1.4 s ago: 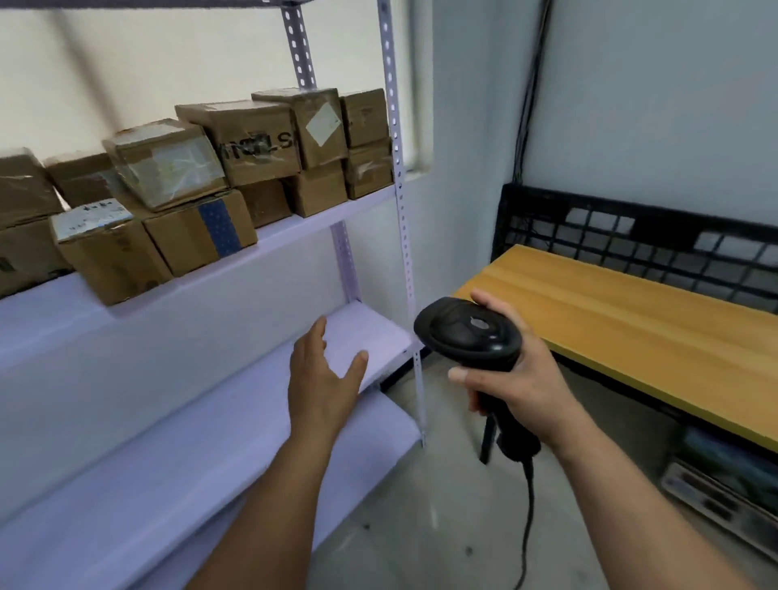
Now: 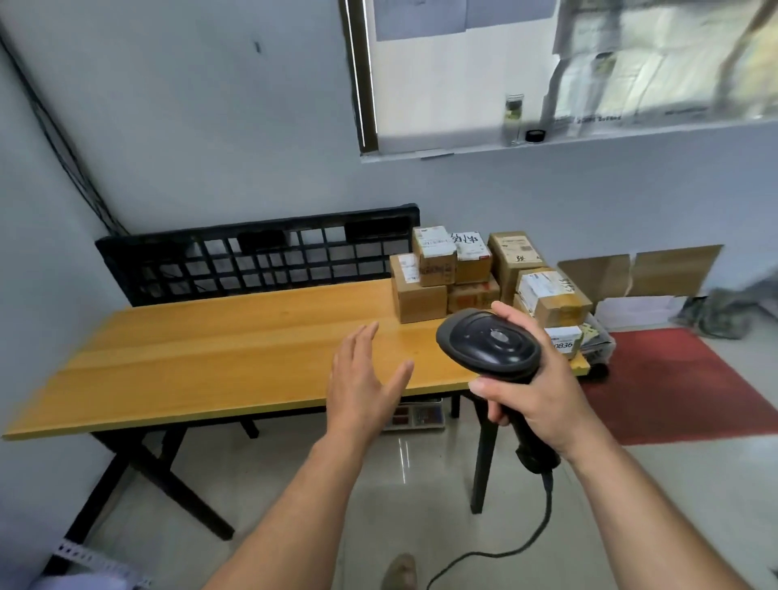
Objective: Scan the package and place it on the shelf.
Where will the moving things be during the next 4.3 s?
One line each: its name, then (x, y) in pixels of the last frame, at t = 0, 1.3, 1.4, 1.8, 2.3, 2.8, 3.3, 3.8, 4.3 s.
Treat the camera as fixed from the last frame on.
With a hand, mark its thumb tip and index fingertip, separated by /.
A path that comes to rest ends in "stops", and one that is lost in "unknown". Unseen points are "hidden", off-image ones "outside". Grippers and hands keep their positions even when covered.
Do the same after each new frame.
black barcode scanner: (500, 358) (468, 226) (465, 229) (454, 241) (457, 234) (457, 216) (476, 238) (454, 276) (316, 311)
small cardboard box with green-edged white label: (434, 254) (434, 254) (434, 254) (430, 248) (423, 241) (369, 220) (361, 231) (327, 263) (193, 317)
left hand: (408, 356)/(373, 316) (421, 229)/(402, 220) (425, 232)/(406, 228) (427, 246)/(419, 239) (429, 258)/(402, 232) (379, 249)/(342, 210) (377, 263)/(334, 220) (347, 299)/(296, 254) (233, 348)/(135, 314)
right hand: (467, 386)/(488, 305) (451, 240)/(471, 199) (447, 242)/(466, 202) (437, 253)/(458, 215) (440, 249)/(457, 203) (441, 227)/(451, 186) (459, 251)/(462, 209) (436, 294)/(437, 241) (302, 344)/(295, 265)

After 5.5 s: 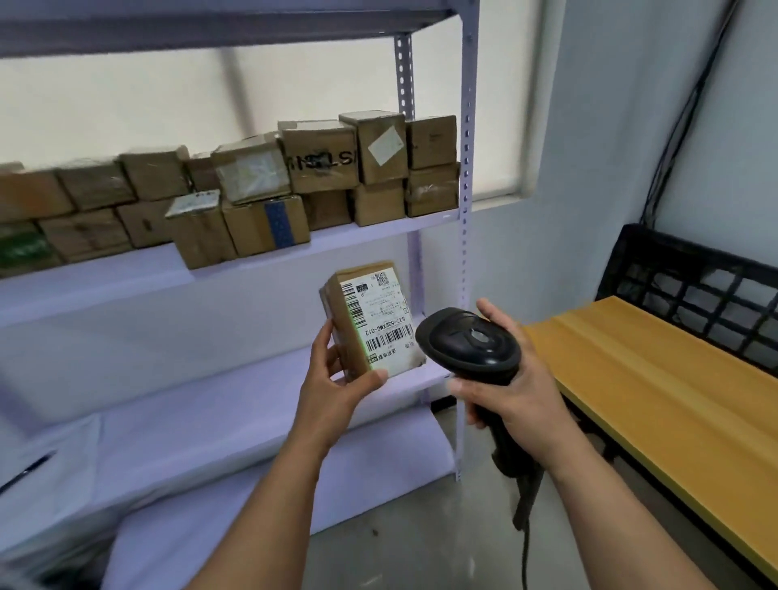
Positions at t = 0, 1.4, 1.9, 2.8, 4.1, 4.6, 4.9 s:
black barcode scanner: (479, 358) (281, 253) (278, 261) (497, 404) hidden hidden hidden
small cardboard box with green-edged white label: (372, 321) (181, 171) stops
left hand: (380, 371)/(338, 317) (172, 157)/(153, 154) (185, 186)/(134, 153) (428, 385)/(408, 341) outside unknown
right hand: (448, 387)/(474, 301) (263, 275)/(280, 210) (260, 284)/(278, 216) (458, 431)/(504, 342) unknown

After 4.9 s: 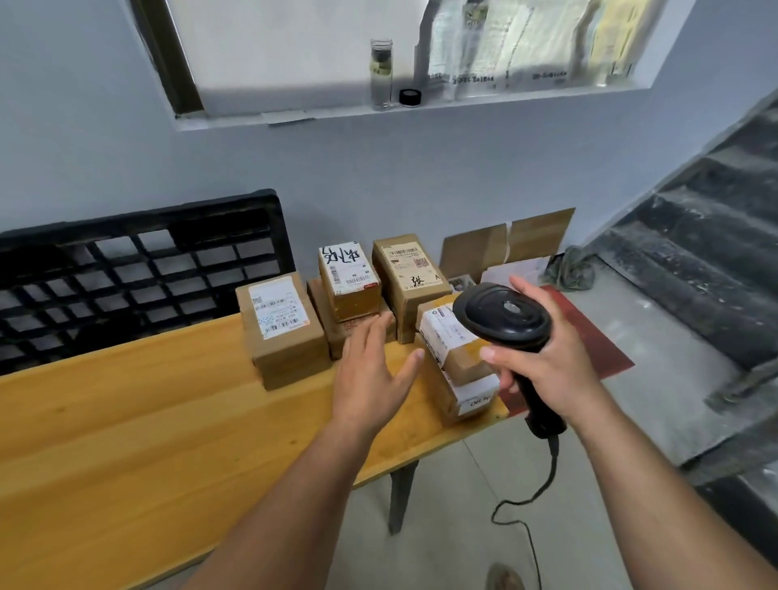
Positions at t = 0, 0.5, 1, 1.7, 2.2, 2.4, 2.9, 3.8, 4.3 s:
black barcode scanner: (512, 330) (523, 318) (502, 324) (518, 303) (513, 307) (483, 335) (366, 501) hidden hidden
small cardboard box with yellow tape and handwritten numbers: (456, 337) (456, 337) (440, 308) (324, 309) (316, 327) (291, 359) outside hidden hidden
left hand: (420, 345)/(387, 303) (468, 341)/(424, 332) (439, 332)/(402, 304) (295, 328)/(265, 291) (290, 361)/(258, 319) (289, 411)/(218, 361) outside unknown
right hand: (482, 355)/(507, 276) (502, 343)/(512, 277) (491, 353)/(481, 278) (529, 341)/(471, 261) (526, 346)/(466, 264) (485, 382)/(437, 289) outside/(287, 394) unknown

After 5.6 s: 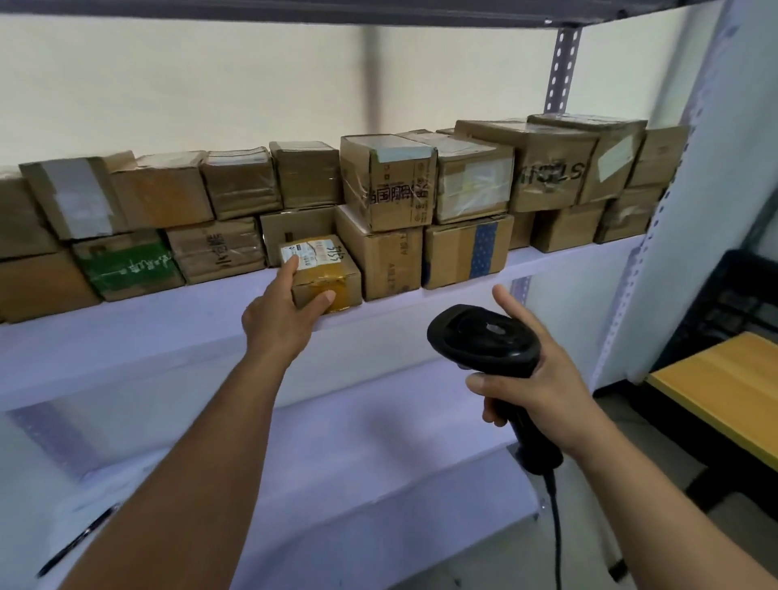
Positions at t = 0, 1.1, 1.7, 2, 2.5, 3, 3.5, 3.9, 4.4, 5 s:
black barcode scanner: (494, 354) outside hidden hidden hidden hidden hidden hidden hidden hidden
small cardboard box with yellow tape and handwritten numbers: (320, 273) (335, 280) stops
left hand: (328, 286)/(292, 254) (660, 522)/(602, 441) outside unknown
right hand: (469, 385)/(490, 287) outside unknown

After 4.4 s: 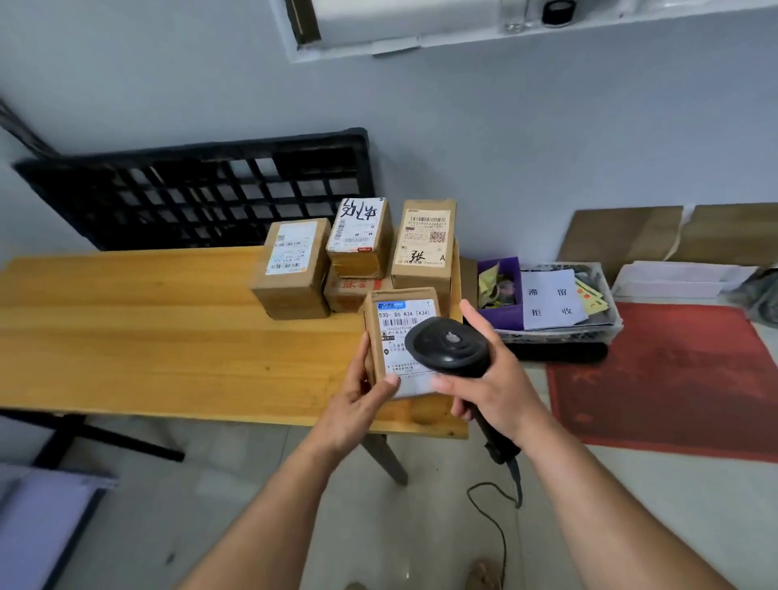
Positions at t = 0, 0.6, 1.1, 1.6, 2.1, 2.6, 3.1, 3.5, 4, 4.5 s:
black barcode scanner: (457, 356) (351, 353) (341, 364) (286, 364) (119, 426) outside outside outside outside hidden
cardboard box with blue-and-white label and 0836 sticker: (404, 341) (244, 315) (219, 322) (170, 341) (17, 429) outside outside outside hidden hidden
left hand: (403, 372)/(365, 325) (273, 369)/(182, 302) (246, 374)/(158, 314) (202, 387)/(113, 338) (56, 471)/outside outside outside outside unknown
right hand: (427, 383)/(459, 299) (312, 402)/(344, 261) (301, 414)/(323, 284) (251, 415)/(273, 288) (94, 474)/(96, 357) outside outside outside unknown

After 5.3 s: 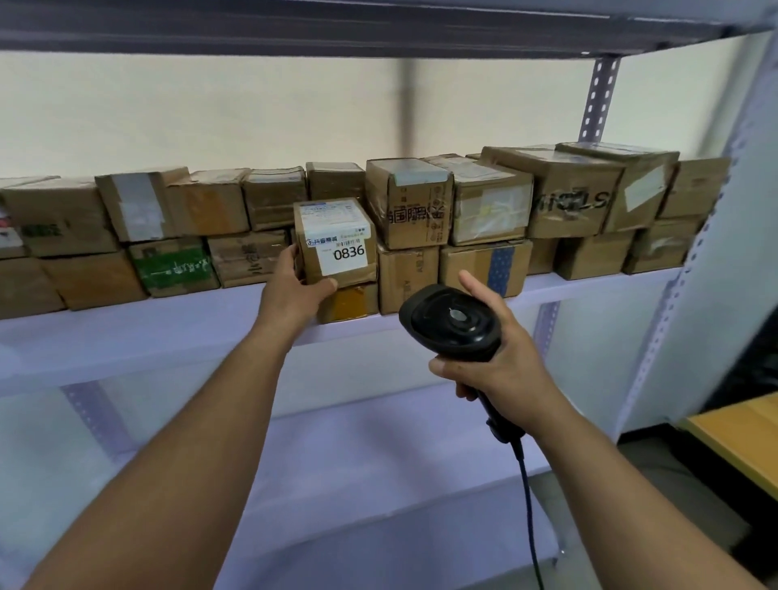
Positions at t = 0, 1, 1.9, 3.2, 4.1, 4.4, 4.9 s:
black barcode scanner: (461, 336) outside hidden hidden hidden hidden hidden
cardboard box with blue-and-white label and 0836 sticker: (336, 241) (407, 268) hidden hidden hidden hidden hidden
left hand: (335, 280)/(300, 245) (641, 483)/(586, 417) outside unknown
right hand: (433, 368)/(459, 271) outside unknown

